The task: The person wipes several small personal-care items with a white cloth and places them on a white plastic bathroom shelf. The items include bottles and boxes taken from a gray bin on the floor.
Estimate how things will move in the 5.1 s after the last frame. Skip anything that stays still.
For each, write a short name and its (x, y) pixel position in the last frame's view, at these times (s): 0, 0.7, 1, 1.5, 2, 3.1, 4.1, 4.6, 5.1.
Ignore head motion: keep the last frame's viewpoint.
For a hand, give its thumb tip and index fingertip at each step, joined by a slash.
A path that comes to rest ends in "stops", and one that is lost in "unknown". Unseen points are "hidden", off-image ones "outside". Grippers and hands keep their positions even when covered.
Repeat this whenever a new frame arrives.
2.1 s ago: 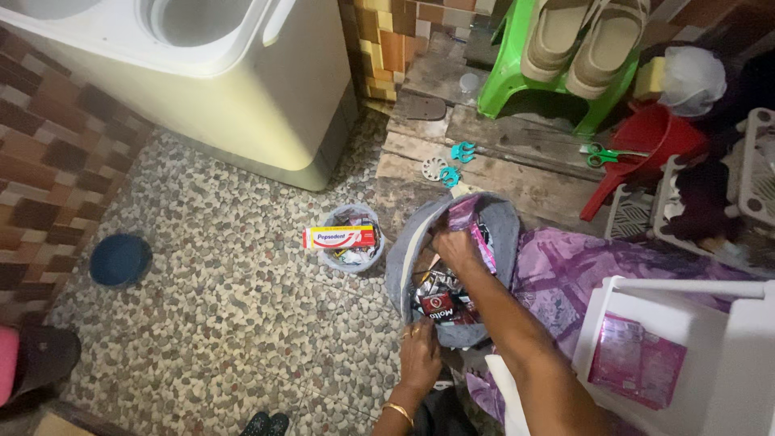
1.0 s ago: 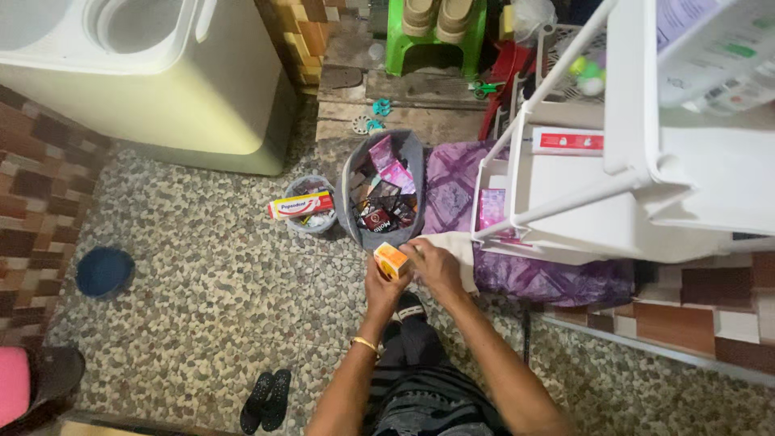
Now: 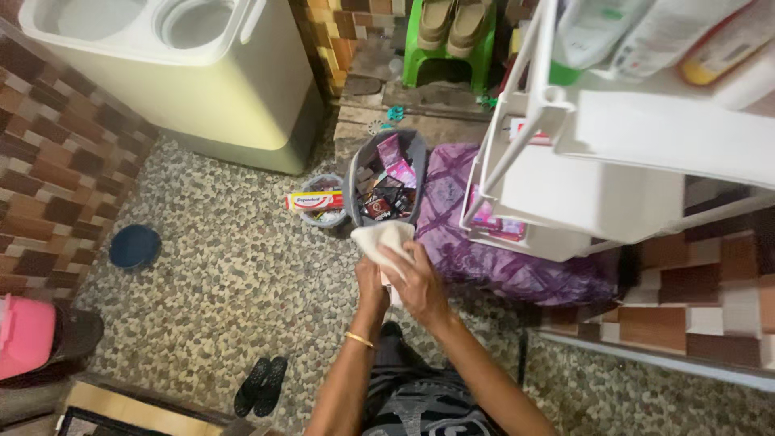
orange and white box: (386, 274) (396, 247) (401, 234) (401, 266) (394, 251) (394, 248) (401, 228) (402, 258) (399, 244)
white cloth: (384, 246) (409, 254) (411, 258) (415, 241) (402, 214) (407, 232) (401, 264) (419, 220) (400, 257)
left hand: (379, 248)/(388, 244) (398, 250)/(406, 241) (397, 230)/(413, 227) (381, 239)/(406, 228) (394, 244)/(402, 231) (389, 241)/(401, 228) (406, 249)/(418, 226) (394, 239)/(411, 230) (385, 244)/(400, 227)
right hand: (386, 270)/(383, 244) (408, 279)/(400, 254) (409, 286)/(401, 260) (411, 262)/(411, 240) (421, 222)/(414, 211) (416, 237)/(415, 226) (405, 280)/(402, 266) (422, 230)/(423, 215) (404, 269)/(401, 254)

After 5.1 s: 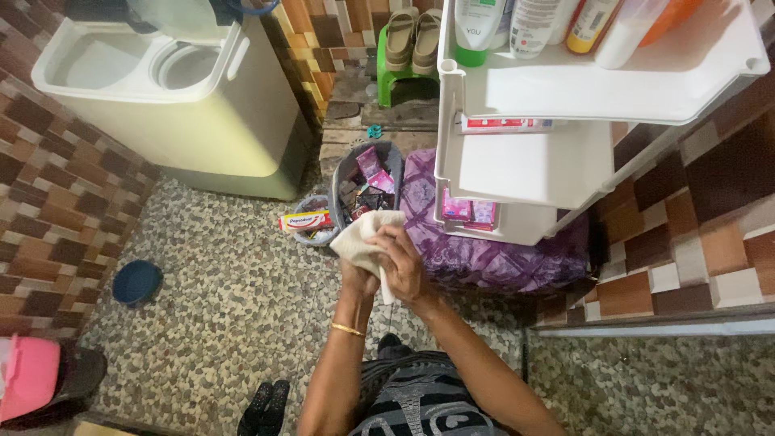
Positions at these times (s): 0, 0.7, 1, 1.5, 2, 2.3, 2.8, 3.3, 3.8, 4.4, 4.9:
orange and white box: (375, 239) (369, 221) (377, 257) (366, 222) (381, 255) (381, 255) (382, 255) (368, 221) (372, 240) (377, 262) (357, 219)
white cloth: (367, 240) (368, 249) (372, 228) (366, 249) (367, 214) (369, 240) (371, 219) (366, 252) (366, 230) (371, 229) (356, 249)
left hand: (362, 240)/(375, 223) (362, 228)/(378, 222) (369, 236)/(379, 230) (358, 228)/(360, 215) (371, 233)/(373, 220) (368, 232)/(368, 220) (373, 230)/(378, 223) (358, 223)/(360, 212) (361, 232)/(366, 221) (367, 230)/(374, 221) (349, 234)/(364, 224)
right hand: (374, 253)/(370, 239) (373, 261)/(369, 249) (376, 235)/(373, 225) (371, 259)/(367, 246) (375, 220)/(372, 205) (370, 254)/(366, 240) (379, 224)/(377, 212) (372, 268)/(366, 255) (369, 235)/(368, 225) (372, 235)/(370, 226) (361, 259)/(363, 246)

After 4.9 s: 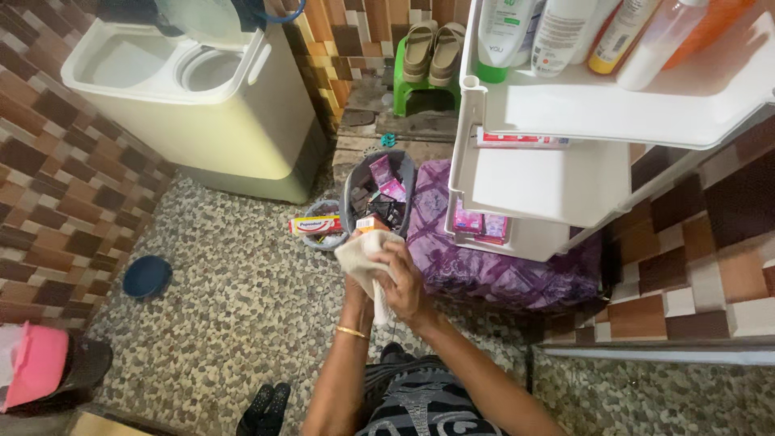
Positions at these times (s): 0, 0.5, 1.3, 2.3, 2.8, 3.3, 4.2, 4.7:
orange and white box: (369, 228) (368, 258) (363, 259) (379, 284) (368, 290) (434, 258) (472, 182) (463, 177)
white cloth: (367, 258) (377, 228) (373, 237) (391, 249) (429, 250) (425, 241) stops
left hand: (360, 242)/(376, 234) (358, 239)/(373, 230) (358, 239)/(371, 229) (375, 271)/(388, 274) (363, 277)/(377, 280) (434, 242)/(452, 245) (464, 217)/(446, 193) (460, 220)/(447, 195)
right hand: (372, 269)/(375, 256) (380, 234)/(385, 222) (378, 242)/(382, 231) (395, 250)/(397, 242) (419, 263)/(423, 244) (420, 294)/(453, 235) (468, 203)/(479, 166) (458, 198)/(464, 162)

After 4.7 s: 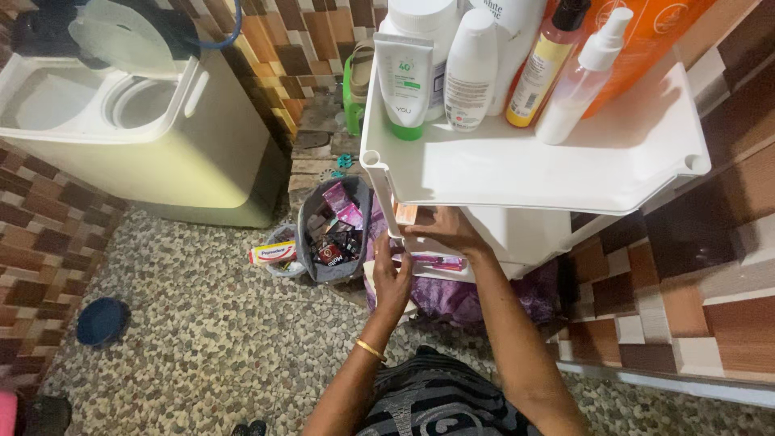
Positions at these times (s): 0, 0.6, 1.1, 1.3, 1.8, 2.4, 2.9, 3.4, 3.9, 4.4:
white cloth: (372, 283) (372, 283) (372, 283) (372, 283) (372, 283) (372, 283) (372, 283) (372, 283) (386, 283) (290, 303)
orange tube with white cap: hidden hidden hidden hidden hidden hidden (335, 221) (332, 294) (330, 328) (324, 270)
left hand: (409, 255)/(394, 230) (397, 272)/(381, 250) (357, 303)/(341, 285) (342, 304)/(330, 287) (337, 287)/(332, 263) (339, 286)/(334, 263) (333, 261)/(338, 265) (329, 275)/(342, 278) (321, 303)/(336, 295) (309, 258)/(330, 245)
right hand: (404, 234)/(410, 192) (422, 239)/(438, 209) (356, 293)/(350, 277) (341, 285)/(337, 266) (334, 232)/(331, 228) (334, 241)/(337, 234) (342, 218)/(348, 217) (335, 310)/(335, 302) (387, 291)/(386, 271) (298, 324)/(301, 299)

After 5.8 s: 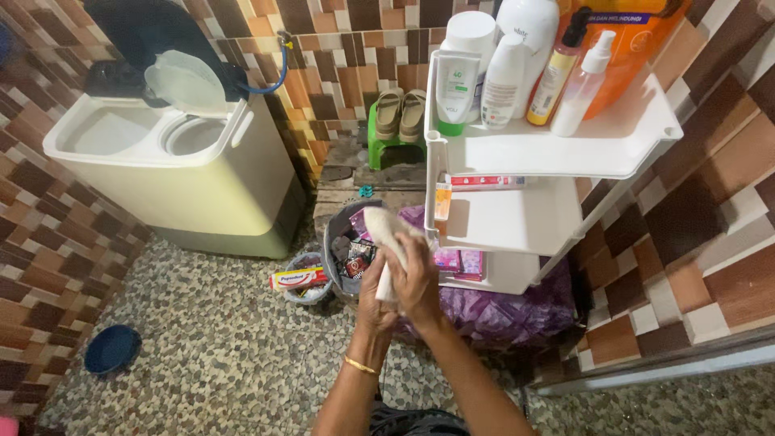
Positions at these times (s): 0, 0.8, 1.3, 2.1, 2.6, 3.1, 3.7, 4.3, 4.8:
white cloth: (389, 239) (374, 267) (388, 275) (372, 241) (370, 282) (379, 240) (367, 269) (359, 289) (366, 244)
orange tube with white cap: hidden hidden hidden hidden (368, 252) hidden hidden (363, 254) (371, 285)
left hand: (377, 256)/(395, 247) (364, 253)/(372, 236) (390, 266)/(374, 233) (357, 261)/(375, 252) (343, 270)/(367, 258) (365, 255)/(383, 248) (365, 259)/(384, 248) (347, 258)/(358, 231) (355, 258)/(373, 244)
right hand: (388, 249)/(399, 234) (371, 282)/(382, 263) (388, 283)/(395, 269) (374, 250)/(380, 235) (365, 298)/(371, 280) (381, 244)/(390, 232) (372, 284)/(361, 272) (373, 315)/(357, 296) (375, 265)/(365, 243)

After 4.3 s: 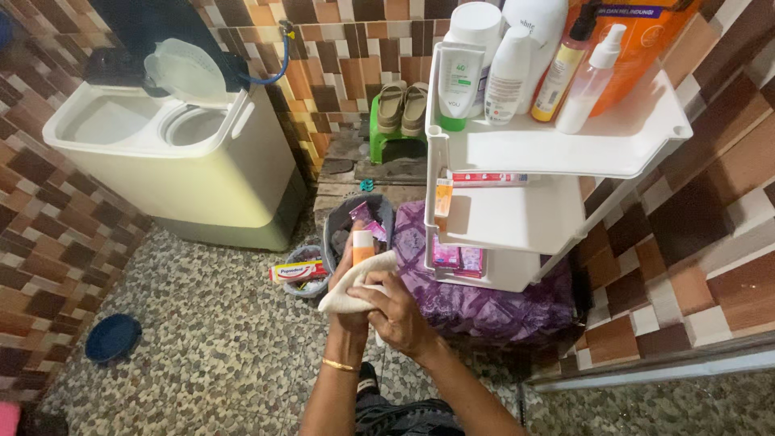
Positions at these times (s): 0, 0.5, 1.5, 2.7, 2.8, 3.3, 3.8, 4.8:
white cloth: (357, 286) (366, 240) (374, 248) (359, 291) (361, 288) (373, 255) (364, 271) (386, 263)
orange tube with white cap: (362, 249) (370, 281) (372, 289) (365, 255) (367, 253) (371, 288) (372, 248) (386, 299)
left hand: (346, 254)/(358, 227) (355, 253)/(372, 239) (360, 257)/(372, 247) (357, 261)/(371, 247) (358, 261)/(372, 247) (361, 257)/(374, 246) (363, 256)/(378, 246) (379, 269)/(391, 259)
right hand: (372, 312)/(355, 292) (374, 261)/(365, 239) (379, 269)/(373, 247) (369, 311)/(356, 293) (367, 308)/(358, 291) (382, 276)/(373, 252) (372, 292)/(362, 269) (388, 279)/(381, 261)

